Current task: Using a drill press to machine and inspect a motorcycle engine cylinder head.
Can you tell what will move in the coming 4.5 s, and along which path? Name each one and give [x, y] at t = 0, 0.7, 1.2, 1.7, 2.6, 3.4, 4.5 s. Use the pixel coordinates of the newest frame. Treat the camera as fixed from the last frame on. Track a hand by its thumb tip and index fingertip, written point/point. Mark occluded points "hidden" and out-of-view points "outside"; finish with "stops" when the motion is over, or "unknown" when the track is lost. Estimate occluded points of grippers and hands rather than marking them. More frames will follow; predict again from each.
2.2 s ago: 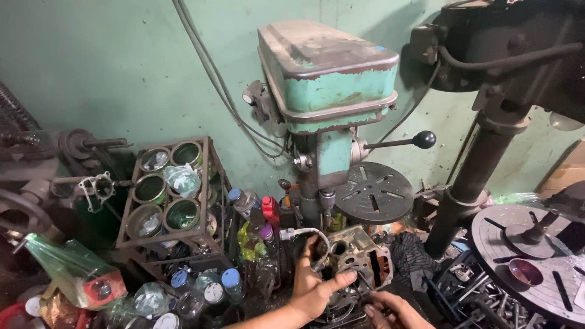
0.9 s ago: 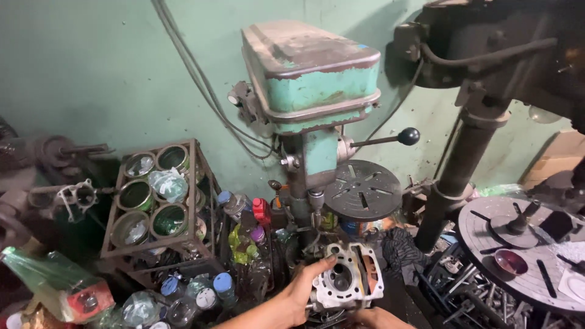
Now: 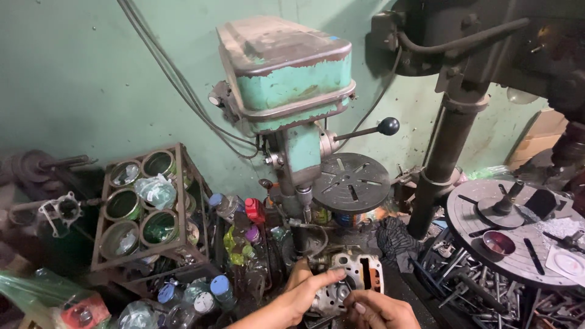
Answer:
motorcycle cylinder head: [346, 280] [350, 297] [346, 285] [351, 290] [405, 298] [401, 298] [422, 279]
left hand: [339, 274]/[332, 277] [348, 291]/[349, 286] [343, 270]/[348, 275] [355, 281]/[355, 264] [513, 258]/[503, 241] [513, 253]/[522, 237] [412, 282]/[420, 271]
right hand: [359, 307]/[349, 307] [360, 301]/[375, 253] [378, 279]/[361, 267] [377, 289]/[365, 273] [412, 298]/[425, 292] [409, 297]/[418, 285] [405, 294]/[434, 283]

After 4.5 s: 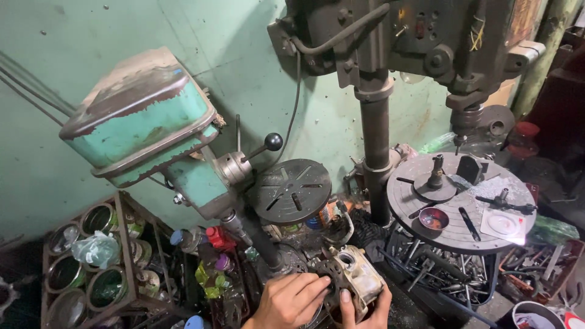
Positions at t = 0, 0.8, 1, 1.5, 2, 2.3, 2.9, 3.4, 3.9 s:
motorcycle cylinder head: [347, 281] [341, 283] [344, 283] [360, 275] [371, 272] [378, 278] [386, 292] [382, 289] [380, 288]
left hand: [323, 291]/[324, 279] [330, 311]/[330, 275] [333, 316]/[333, 274] [331, 303]/[348, 289] [355, 290]/[366, 285] [358, 300]/[375, 287] [423, 248]/[427, 225] [442, 235]/[436, 222] [438, 233]/[429, 222]
right hand: [345, 296]/[373, 277] [361, 286]/[364, 274] [370, 284]/[363, 276] [384, 280]/[372, 271] [396, 276]/[381, 263] [402, 282]/[389, 276] [411, 292]/[389, 286] [407, 289]/[392, 295] [404, 288]/[391, 295]

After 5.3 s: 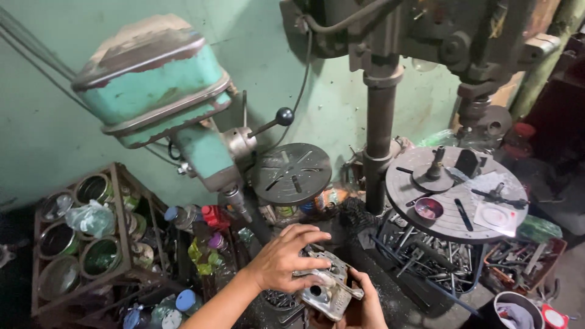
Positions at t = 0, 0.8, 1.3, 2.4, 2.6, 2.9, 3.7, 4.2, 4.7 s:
motorcycle cylinder head: [327, 285] [316, 287] [321, 290] [268, 269] [268, 256] [258, 239] [263, 237] stops
left hand: [322, 281]/[329, 263] [308, 290]/[318, 242] [286, 321]/[316, 271] [248, 249]/[267, 256] [245, 241]/[261, 247] [236, 226]/[253, 232] [239, 222]/[257, 225] [238, 221]/[254, 225] [244, 218]/[256, 224]
right hand: [355, 272]/[331, 269] [345, 275]/[322, 272] [352, 269]/[328, 267] [285, 248]/[299, 250] [256, 223]/[255, 207] [246, 214]/[245, 209] [247, 217]/[243, 207] [244, 215]/[243, 205] [239, 218]/[250, 208]

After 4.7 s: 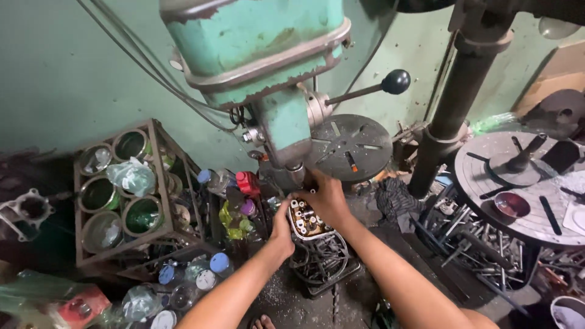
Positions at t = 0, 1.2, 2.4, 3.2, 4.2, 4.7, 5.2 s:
steel combination wrench: hidden hidden [289, 230] [339, 220] [358, 174] [303, 234] [336, 217]
right hand: [293, 196]/[304, 186] [327, 270]/[335, 258] [279, 239]/[277, 227] [351, 220]/[339, 217] [376, 164]/[366, 166] [292, 237]/[296, 224] [344, 213]/[328, 211]

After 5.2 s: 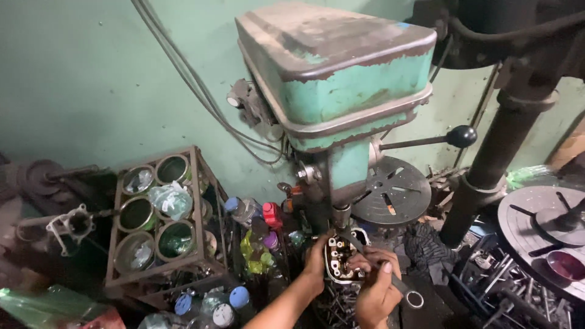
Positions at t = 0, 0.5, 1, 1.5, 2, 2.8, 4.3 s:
steel combination wrench: [381, 266] [377, 207] [404, 278] [381, 244] [379, 246] [379, 247] [375, 239]
left hand: [328, 237]/[341, 247] [323, 236]/[338, 244] [324, 241]/[337, 244] [287, 160]/[274, 147] [286, 177]/[282, 177] [332, 234]/[332, 245] [332, 239]/[338, 248]
right hand: [389, 262]/[372, 258] [393, 194]/[378, 206] [378, 245]/[378, 254] [371, 242]/[366, 262] [369, 243]/[362, 261] [370, 244]/[363, 259] [370, 240]/[366, 253]

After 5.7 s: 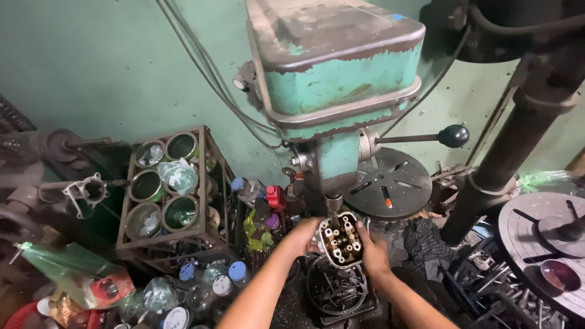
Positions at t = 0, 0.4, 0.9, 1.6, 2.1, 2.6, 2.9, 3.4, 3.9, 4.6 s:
right hand: [361, 226]/[354, 244] [361, 228]/[357, 241] [361, 227]/[357, 246] [371, 223]/[373, 232] [369, 237]/[371, 255] [371, 233]/[367, 251] [372, 233]/[370, 251] [371, 231]/[371, 246] stops

